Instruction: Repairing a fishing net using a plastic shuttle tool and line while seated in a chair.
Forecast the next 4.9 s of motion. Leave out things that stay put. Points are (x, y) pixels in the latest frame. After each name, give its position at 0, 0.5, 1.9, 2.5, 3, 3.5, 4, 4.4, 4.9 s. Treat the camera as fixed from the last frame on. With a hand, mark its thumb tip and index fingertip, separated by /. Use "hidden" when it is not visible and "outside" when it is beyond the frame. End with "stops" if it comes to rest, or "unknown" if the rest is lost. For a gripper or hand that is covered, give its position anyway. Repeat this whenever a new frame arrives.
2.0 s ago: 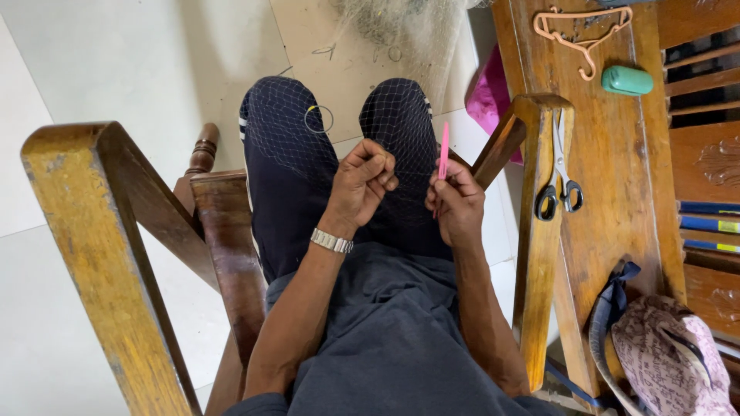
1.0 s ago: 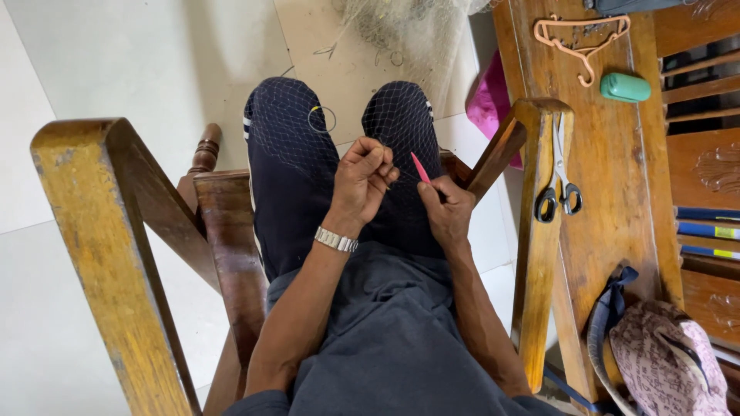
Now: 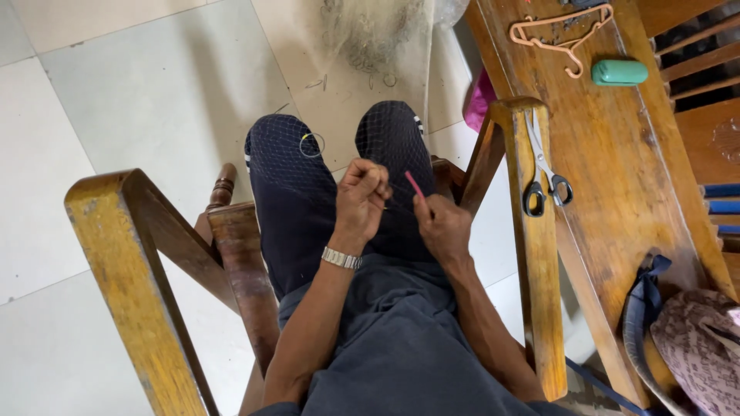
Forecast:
pink plastic netting shuttle: (417, 191) (425, 151) (431, 166) (428, 168) (421, 178) (417, 175) (425, 188) (483, 167) (406, 295)
fine nylon fishing net with metal rings: (385, 133) (385, 130) (392, 131) (395, 129) (399, 124) (394, 125) (400, 125) (401, 128) (398, 131)
left hand: (379, 169)/(373, 170) (375, 169)/(372, 168) (366, 164)/(363, 165) (377, 163)/(373, 162) (380, 143)/(377, 145) (379, 145)/(375, 148) (377, 153)/(374, 155) (367, 162)/(363, 163) (371, 179)/(366, 181)
right hand: (419, 197)/(424, 214) (420, 159)/(419, 146) (426, 187)/(427, 160) (432, 185)/(430, 176) (430, 190)/(427, 186) (421, 179)/(425, 189) (419, 187)/(433, 204) (477, 165)/(473, 164) (418, 266)/(394, 269)

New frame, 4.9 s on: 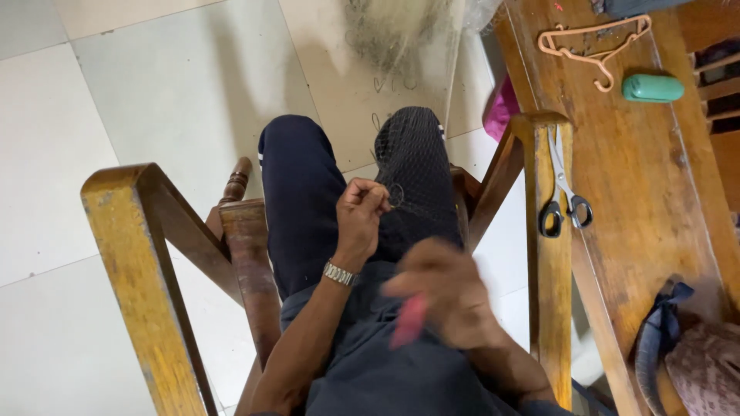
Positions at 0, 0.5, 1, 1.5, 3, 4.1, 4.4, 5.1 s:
pink plastic netting shuttle: (409, 319) (171, 346) (170, 334) (167, 351) (417, 177) (423, 197) (423, 201) (411, 198)
fine nylon fishing net with metal rings: (414, 141) (382, 145) (386, 147) (387, 145) (385, 143) (391, 140) stops
left hand: (383, 188)/(378, 190) (383, 195)/(379, 200) (384, 194)/(381, 195) (384, 199)/(381, 200) (393, 197)/(378, 184) (399, 195)/(385, 180) stops
right hand: (424, 290)/(399, 291) (215, 327)/(188, 327) (212, 306)/(177, 318) (201, 319)/(178, 332) (435, 181)/(425, 179) (448, 199)/(434, 195) (448, 206)/(435, 202) (431, 203)/(422, 196)

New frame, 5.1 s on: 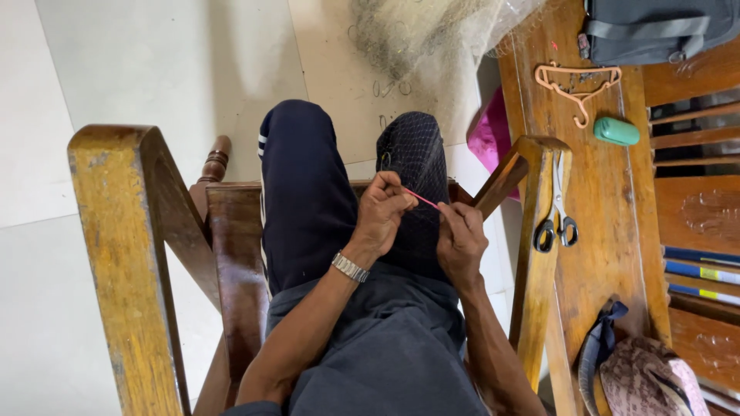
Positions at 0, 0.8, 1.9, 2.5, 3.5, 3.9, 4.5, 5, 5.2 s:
pink plastic netting shuttle: (428, 202) (393, 173) (276, 388) (246, 376) (229, 352) (309, 232) (438, 193) (404, 194) (380, 215)
left hand: (412, 200)/(398, 183) (404, 184)/(395, 175) (407, 200)/(396, 183) (401, 208)/(393, 202) (401, 215)/(398, 211) (386, 217)/(382, 190) (389, 191)/(395, 199) (397, 194)/(402, 201) (401, 197)/(401, 201)
right hand: (446, 210)/(440, 202) (397, 178)/(398, 172) (292, 386)/(270, 379) (259, 380)/(243, 373) (245, 358)/(240, 363) (364, 198)/(354, 193) (451, 192)/(444, 190) (419, 199)/(413, 188) (394, 208)/(392, 207)

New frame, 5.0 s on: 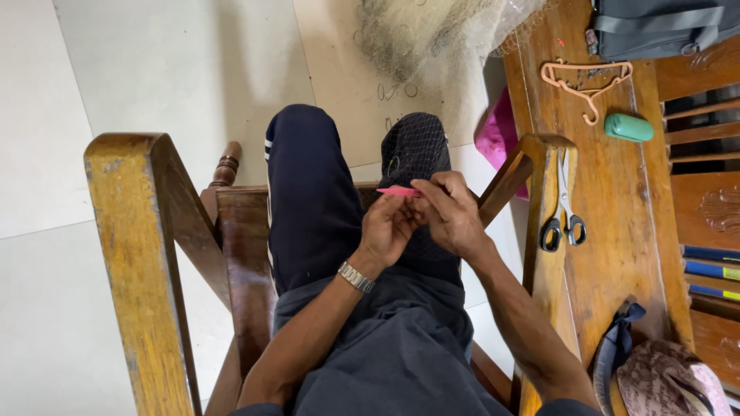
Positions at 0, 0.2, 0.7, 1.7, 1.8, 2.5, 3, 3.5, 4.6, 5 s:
pink plastic netting shuttle: (406, 192) (382, 213) (323, 374) (512, 391) (501, 388) (479, 377) (449, 373) (433, 370) (418, 350) (450, 196)
fine nylon fishing net with metal rings: (417, 142) (420, 143) (423, 145) (432, 143) (434, 143) (443, 142) (430, 144) (420, 148) (424, 146) (426, 145)
left hand: (401, 193)/(406, 200) (405, 195)/(406, 200) (405, 194)/(407, 200) (428, 185)/(427, 187) (435, 186)/(440, 192) (438, 180)/(437, 185) (423, 187)/(423, 194) (416, 192)/(414, 200) (423, 207)/(423, 195) (423, 207)/(421, 188)
right hand: (421, 196)/(415, 185) (396, 206)/(395, 204) (343, 356)/(338, 356) (490, 377)/(490, 393) (491, 381)/(481, 390) (478, 380)/(463, 381) (451, 379)/(441, 376) (434, 373)/(428, 373) (425, 351)/(417, 349) (431, 208)/(428, 201)

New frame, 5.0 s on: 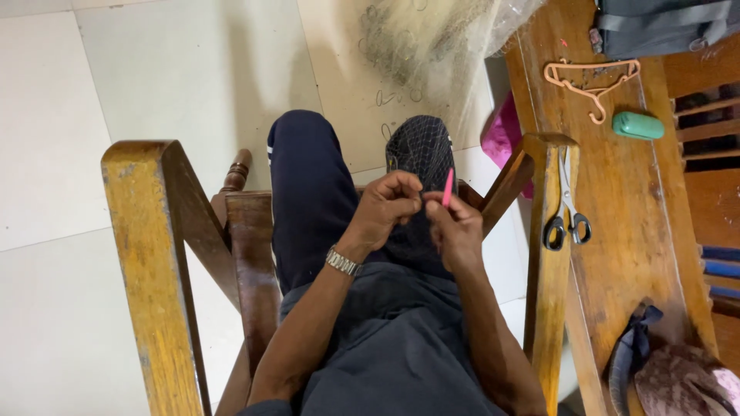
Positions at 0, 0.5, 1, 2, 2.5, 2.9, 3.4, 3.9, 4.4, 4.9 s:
pink plastic netting shuttle: (447, 194) (448, 187) (443, 187) (444, 189) (437, 187) (430, 208) (420, 202) (380, 237) (299, 384) (239, 407)
fine nylon fishing net with metal rings: (422, 144) (425, 144) (425, 144) (426, 143) (427, 145) (419, 148) (416, 148) (418, 149) (415, 148) (402, 152)
left hand: (421, 206)/(419, 187) (425, 210)/(424, 195) (418, 197)/(409, 191) (421, 200)/(424, 191) (407, 203)/(408, 201) (407, 208)/(411, 208) (409, 208)/(411, 209) (411, 206)/(407, 213) (399, 210)/(398, 213) (389, 214)/(387, 214)
right hand: (429, 206)/(427, 200) (426, 199)/(428, 198) (423, 199)/(424, 199) (426, 198)/(427, 199) (420, 199)/(418, 199) (440, 207)/(433, 205) (424, 203)/(426, 194) (388, 227)/(376, 227) (318, 368)/(309, 365) (254, 393)/(246, 387)

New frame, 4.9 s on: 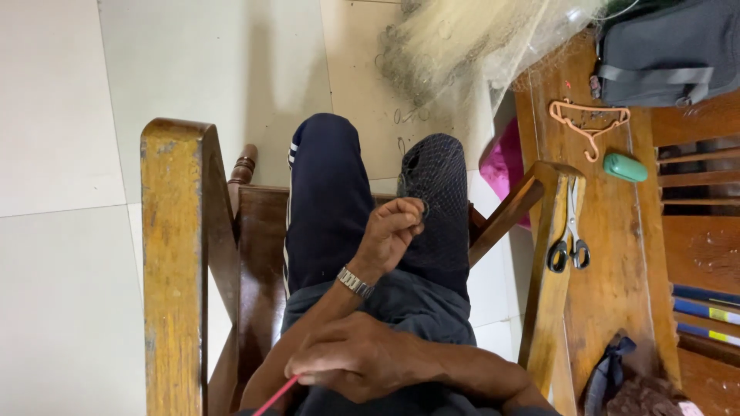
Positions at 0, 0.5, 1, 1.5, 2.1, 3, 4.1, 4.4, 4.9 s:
pink plastic netting shuttle: (283, 389) (246, 331) (302, 360) (343, 379) (349, 382) (345, 386) (340, 382) (338, 378) (336, 378)
left hand: (415, 219)/(414, 219) (421, 219)/(412, 213) (417, 192)/(431, 211) (447, 192)/(444, 208) (451, 193)/(449, 210) (433, 186)/(440, 211) (422, 182)/(420, 191) (422, 186)/(418, 194) (420, 204)/(417, 195)
right hand: (298, 377)/(290, 370) (265, 329)/(254, 319) (320, 349)/(310, 346) (351, 374)/(340, 369) (357, 378)/(345, 372) (352, 380)/(339, 375) (352, 373)/(340, 369) stops

